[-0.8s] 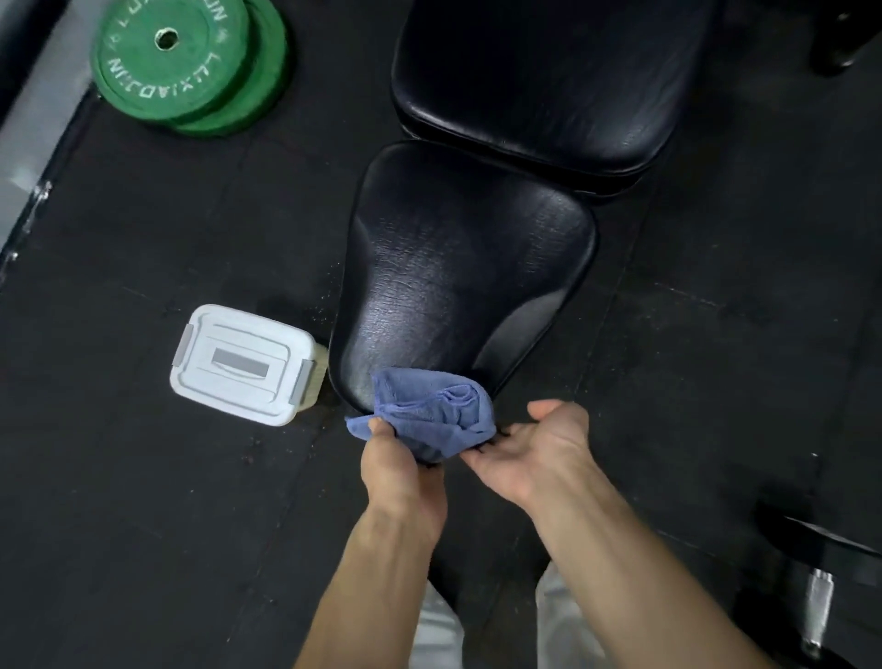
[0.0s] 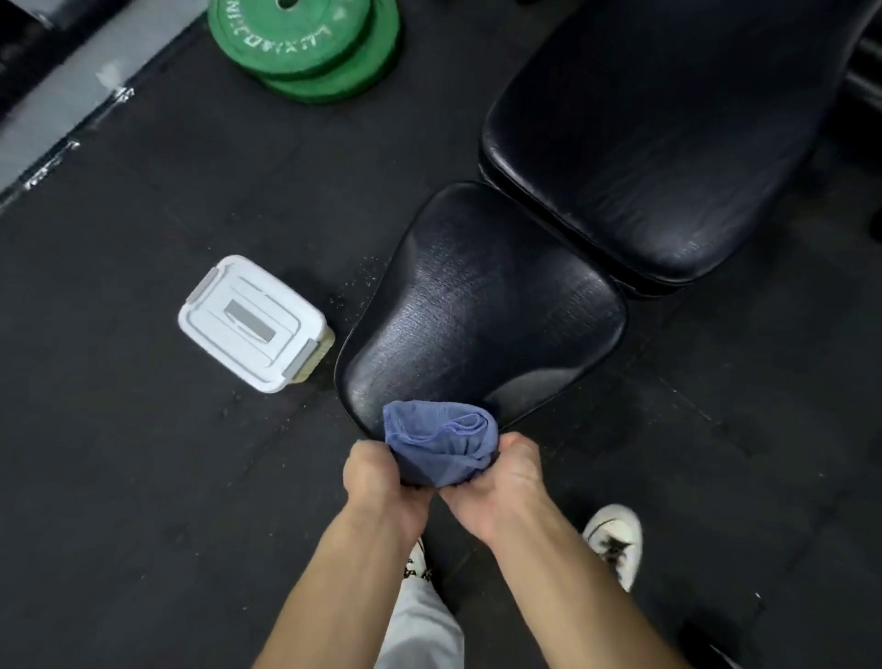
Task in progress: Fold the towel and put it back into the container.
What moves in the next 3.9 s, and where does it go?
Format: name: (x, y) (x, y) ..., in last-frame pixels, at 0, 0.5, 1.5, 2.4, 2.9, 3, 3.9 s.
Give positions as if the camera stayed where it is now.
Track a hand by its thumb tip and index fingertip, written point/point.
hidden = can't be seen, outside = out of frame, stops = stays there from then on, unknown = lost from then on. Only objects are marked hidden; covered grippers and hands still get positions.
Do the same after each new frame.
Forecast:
blue towel: (440, 441) (533, 401) (682, 322) (455, 321) (246, 234) (217, 219) (236, 318)
left hand: (389, 454)/(412, 432) (512, 432)/(512, 404) (662, 364)/(670, 334) (418, 291)/(423, 282) (223, 208)/(225, 202) (196, 195)/(198, 190) (214, 296)/(214, 294)
right hand: (485, 443)/(444, 420) (588, 377)/(543, 374) (720, 298)/(678, 268) (489, 283)/(500, 294) (273, 228)/(286, 237) (243, 211)/(255, 223) (260, 320)/(280, 329)

